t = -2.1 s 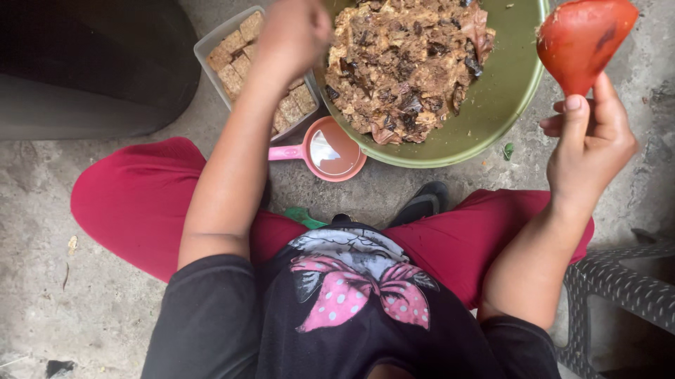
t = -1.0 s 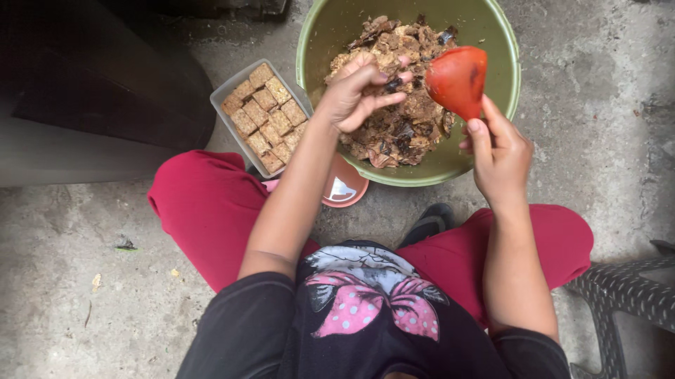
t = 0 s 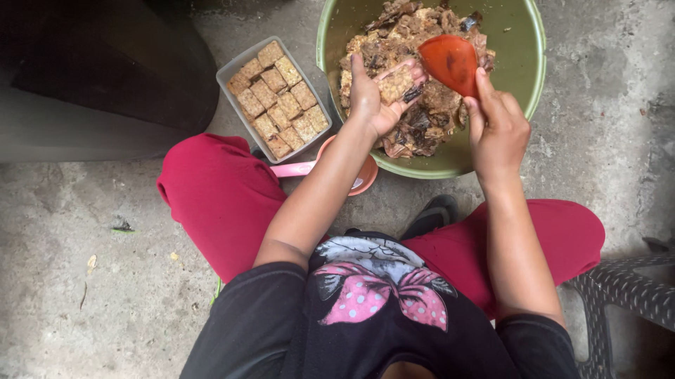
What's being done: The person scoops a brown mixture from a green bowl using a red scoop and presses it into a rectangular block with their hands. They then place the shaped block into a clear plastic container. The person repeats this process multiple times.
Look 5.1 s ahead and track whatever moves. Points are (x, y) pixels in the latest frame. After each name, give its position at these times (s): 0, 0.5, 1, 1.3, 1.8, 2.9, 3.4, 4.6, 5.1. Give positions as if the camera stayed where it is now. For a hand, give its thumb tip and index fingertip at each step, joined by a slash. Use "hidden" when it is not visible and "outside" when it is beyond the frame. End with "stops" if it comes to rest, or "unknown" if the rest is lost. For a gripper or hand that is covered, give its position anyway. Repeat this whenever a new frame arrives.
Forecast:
red plastic scoop: (454, 65) (444, 74) (428, 83) (440, 76) (462, 69) (469, 61) (463, 70) (463, 67) (421, 76)
brown rectangular food block: (395, 85) (400, 78) (396, 82) (394, 84) (413, 111) (398, 81) (393, 67) (388, 65) (380, 78)
left hand: (353, 54)/(409, 61) (377, 60)/(412, 49) (377, 72)/(381, 7) (363, 47)/(372, 10) (423, 65)/(441, 87) (398, 52)/(415, 40) (386, 49)/(399, 35) (378, 53)/(412, 45) (353, 51)/(394, 49)
right hand: (459, 103)/(470, 79) (459, 109)/(469, 82) (449, 115)/(458, 87) (459, 111)/(470, 85) (471, 104)/(480, 81) (475, 98)/(492, 72) (478, 107)/(494, 80) (469, 108)/(477, 82) (437, 110)/(446, 85)

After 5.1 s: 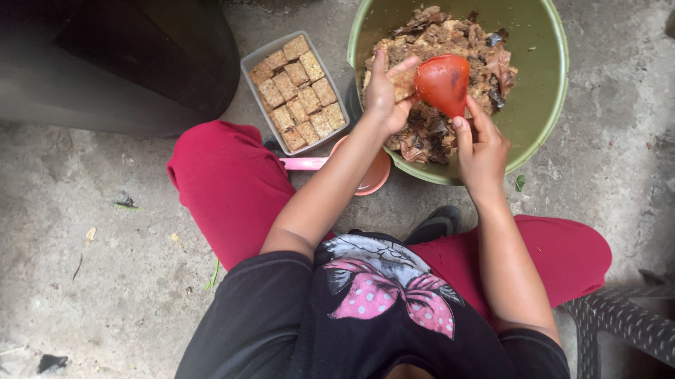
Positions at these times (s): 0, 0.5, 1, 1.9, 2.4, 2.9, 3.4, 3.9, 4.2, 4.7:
red plastic scoop: (444, 86) (464, 78) (597, 112) (633, 99) (597, 118) (608, 126) (614, 121) (590, 111) (578, 101) (506, 61)
brown rectangular food block: (402, 84) (336, 65) (273, 46) (278, 57) stops
brown rectangular food block: hidden hidden hidden hidden hidden hidden hidden hidden (497, 81) (446, 63)
left hand: (378, 55)/(418, 57) (417, 63)/(413, 54) (270, 21)/(259, 22) outside (493, 93)/(494, 89) (449, 153)/(443, 137) (483, 82)/(500, 73) (496, 69)/(502, 71) (497, 76)/(494, 72) (429, 25)/(466, 34)
right hand: (456, 120)/(468, 98) (476, 111)/(486, 87) (587, 149)/(613, 123) (613, 134)/(620, 114) (572, 148)/(603, 123) (581, 156)/(615, 129) (584, 152)/(616, 127) (566, 143)/(600, 121) (570, 138)/(593, 115) (505, 104)/(530, 71)

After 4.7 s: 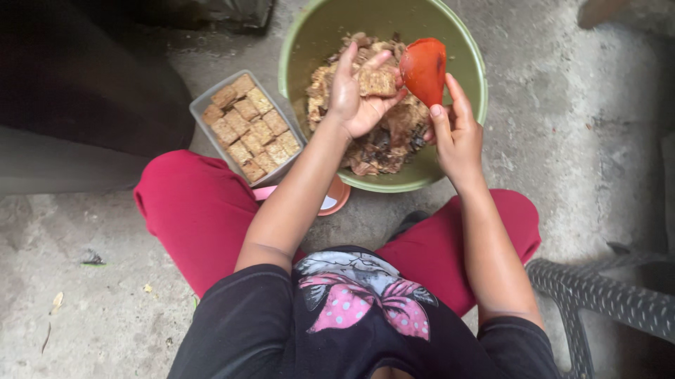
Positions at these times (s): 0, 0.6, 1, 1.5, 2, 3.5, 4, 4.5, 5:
red plastic scoop: (425, 73) (405, 76) (378, 96) (396, 91) (412, 88) (385, 84) (475, 65) (501, 85) (531, 84)
brown rectangular food block: (378, 81) (351, 94) (352, 97) (354, 100) (355, 103) (340, 99) (242, 147) (239, 136) (235, 122)
left hand: (353, 50)/(390, 53) (315, 73)/(359, 60) (325, 79)/(368, 70) (335, 82)/(347, 53) (345, 84)/(355, 74) (329, 76)/(346, 71) (242, 155)/(236, 144) (232, 122)/(226, 119) (414, 102)/(415, 99)
right hand: (433, 110)/(448, 78) (412, 111)/(421, 82) (408, 113)/(418, 85) (413, 121)/(421, 93) (419, 118)/(427, 89) (407, 114)/(409, 87) (487, 105)/(496, 76) (505, 119)/(520, 100) (528, 120)/(540, 96)

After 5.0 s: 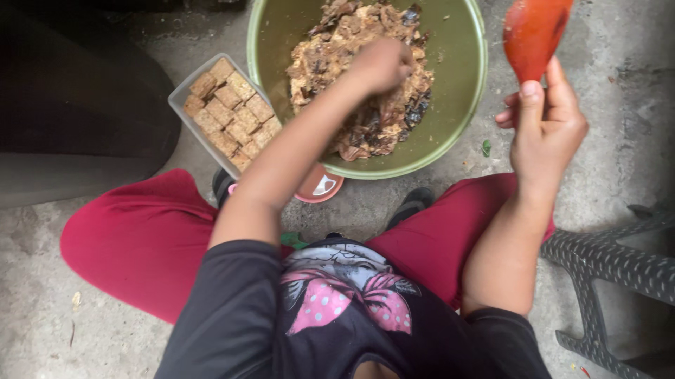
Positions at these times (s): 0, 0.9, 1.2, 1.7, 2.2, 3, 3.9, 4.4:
red plastic scoop: (534, 37) (493, 41) (410, 57) (406, 59) (398, 56) (383, 68) (399, 47) (402, 55)
brown rectangular food block: hidden hidden (369, 70) (356, 88) (344, 80) (338, 78) (352, 79) (334, 66)
left hand: (407, 69)/(408, 65) (418, 45)/(407, 50) (339, 33)/(384, 40) (302, 63)/(366, 61) (289, 58)/(353, 49) (273, 58)/(310, 32) (340, 69)/(350, 54) (315, 56)/(340, 44)
right hand: (530, 80)/(544, 51) (496, 85)/(514, 55) (425, 95)/(440, 62) (414, 97)/(424, 68) (411, 96)/(417, 67) (398, 105)/(408, 75) (411, 81)/(423, 49) (414, 90)/(432, 57)

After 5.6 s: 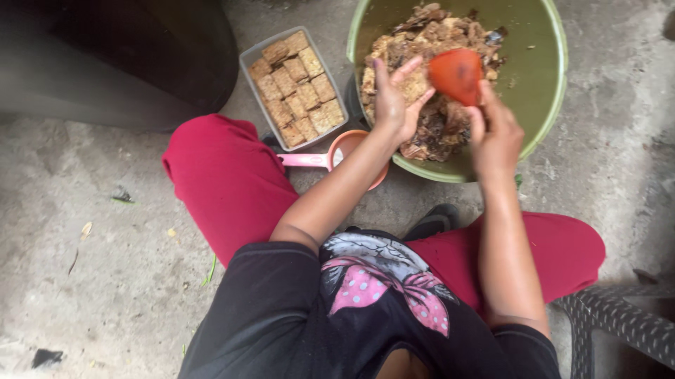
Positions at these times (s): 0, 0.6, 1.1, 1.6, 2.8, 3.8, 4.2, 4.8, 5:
red plastic scoop: (458, 77) (523, 67) (553, 86) (557, 98) (547, 98) (572, 77) (568, 77) (513, 63) (485, 73)
brown rectangular food block: (412, 85) (330, 11) (292, 61) (293, 68) stops
left hand: (373, 61)/(421, 57) outside/(328, 6) (300, 57)/(289, 57) (347, 178)/(344, 175) (366, 155)/(359, 158) (466, 53)/(449, 39) (431, 32)/(430, 26) (407, 77)/(427, 61) (395, 48)/(427, 54)
right hand: (467, 113)/(480, 85) (528, 111)/(548, 85) (548, 128)/(574, 107) (552, 139)/(576, 114) (541, 140)/(572, 113) (573, 115)/(594, 90) (570, 114)/(589, 89) (512, 103)/(526, 76) (492, 111)/(505, 83)

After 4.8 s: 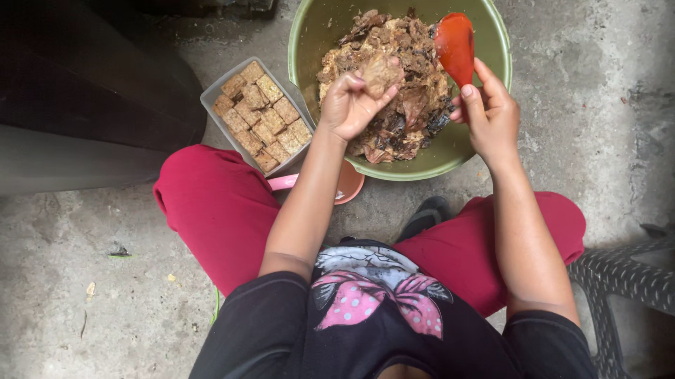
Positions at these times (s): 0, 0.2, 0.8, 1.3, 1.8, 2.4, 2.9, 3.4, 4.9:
red plastic scoop: (457, 51) (432, 65) (385, 95) (388, 96) (410, 83) (413, 71) (429, 60) (383, 85) (472, 33)
brown rectangular food block: (380, 75) (373, 79) (357, 95) hidden hidden (364, 86) (362, 74) (349, 85) (246, 64)
left hand: (360, 83)/(377, 64) (342, 59)/(375, 57) (324, 78)/(368, 76) (325, 79)/(377, 79) (354, 85)/(372, 54) (357, 64)/(365, 45) (359, 67)/(366, 49) (340, 65)/(369, 50) (229, 65)/(227, 58)
right hand: (465, 88)/(472, 60) (448, 99)/(455, 70) (417, 115)/(414, 89) (420, 114)/(417, 89) (432, 115)/(436, 86) (431, 105)/(438, 76) (442, 94)/(451, 65) (414, 106)/(419, 74) (489, 76)/(499, 48)

